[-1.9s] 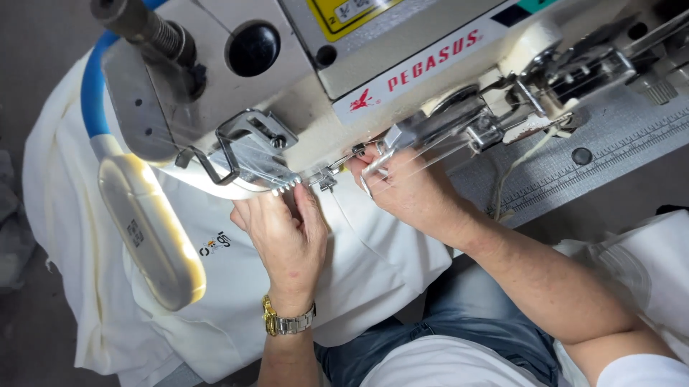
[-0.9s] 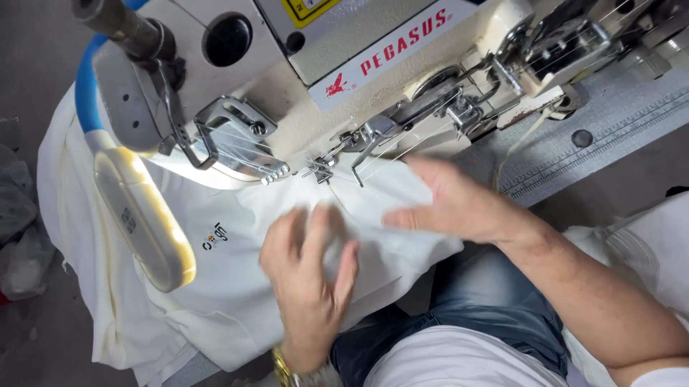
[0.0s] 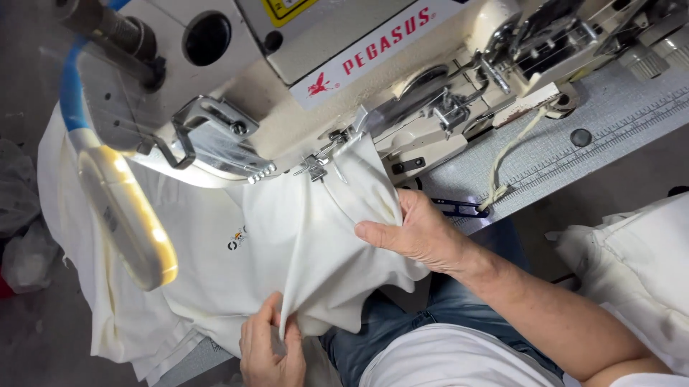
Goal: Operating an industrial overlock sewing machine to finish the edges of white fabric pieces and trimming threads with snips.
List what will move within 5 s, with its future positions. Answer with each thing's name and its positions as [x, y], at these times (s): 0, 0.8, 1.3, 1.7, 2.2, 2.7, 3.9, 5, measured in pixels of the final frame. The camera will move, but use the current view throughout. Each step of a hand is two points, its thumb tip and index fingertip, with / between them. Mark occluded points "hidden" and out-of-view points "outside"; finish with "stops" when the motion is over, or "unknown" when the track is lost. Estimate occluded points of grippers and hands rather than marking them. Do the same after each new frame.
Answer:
white fabric piece with small logo: [296, 247] [284, 244] [280, 223] [244, 239] [229, 234] [205, 243] [248, 249] hidden
blue thread snips: [456, 209] [456, 209] [456, 209] [456, 209] [456, 209] [441, 201] [311, 186] hidden
left hand: [289, 322]/[278, 297] [191, 279]/[189, 273] [212, 203]/[173, 202] [315, 241]/[330, 198] [302, 218]/[326, 189] [273, 195]/[278, 181] [180, 196]/[210, 200] unknown
right hand: [361, 230]/[356, 218] [363, 229]/[365, 226] [361, 225]/[364, 221] [358, 221]/[353, 200] [356, 173]/[365, 176] [449, 217]/[446, 194] [315, 209]/[331, 200] outside

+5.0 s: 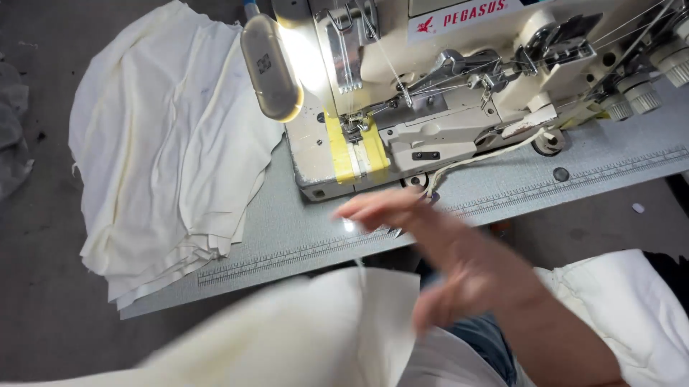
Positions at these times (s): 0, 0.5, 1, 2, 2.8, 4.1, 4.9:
white fabric piece with small logo: hidden [253, 328] [280, 258] [299, 211] [332, 197] [340, 195] [342, 195]
right hand: [406, 313]/[354, 241] [426, 290]/[424, 290] [399, 176]/[394, 166] [373, 151]/[381, 155] [389, 145]/[402, 152] [422, 126]/[409, 125] [418, 144]/[414, 141]

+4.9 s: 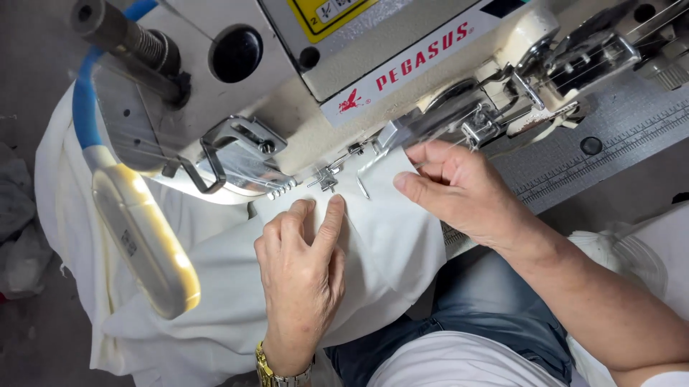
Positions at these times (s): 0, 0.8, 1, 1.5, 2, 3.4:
white fabric piece with small logo: [323, 269] [298, 270] [301, 273] [304, 263] [294, 261] [247, 252]
left hand: [327, 247]/[337, 199] [297, 313]/[294, 318] [292, 332]/[279, 316] [274, 324]/[271, 317] [216, 299]/[208, 297] [314, 273]/[340, 203]
right hand: [398, 181]/[392, 175] [415, 245]/[417, 260] [394, 248]/[371, 217] [368, 247]/[359, 227] [372, 245]/[364, 229] [382, 199]/[416, 220]

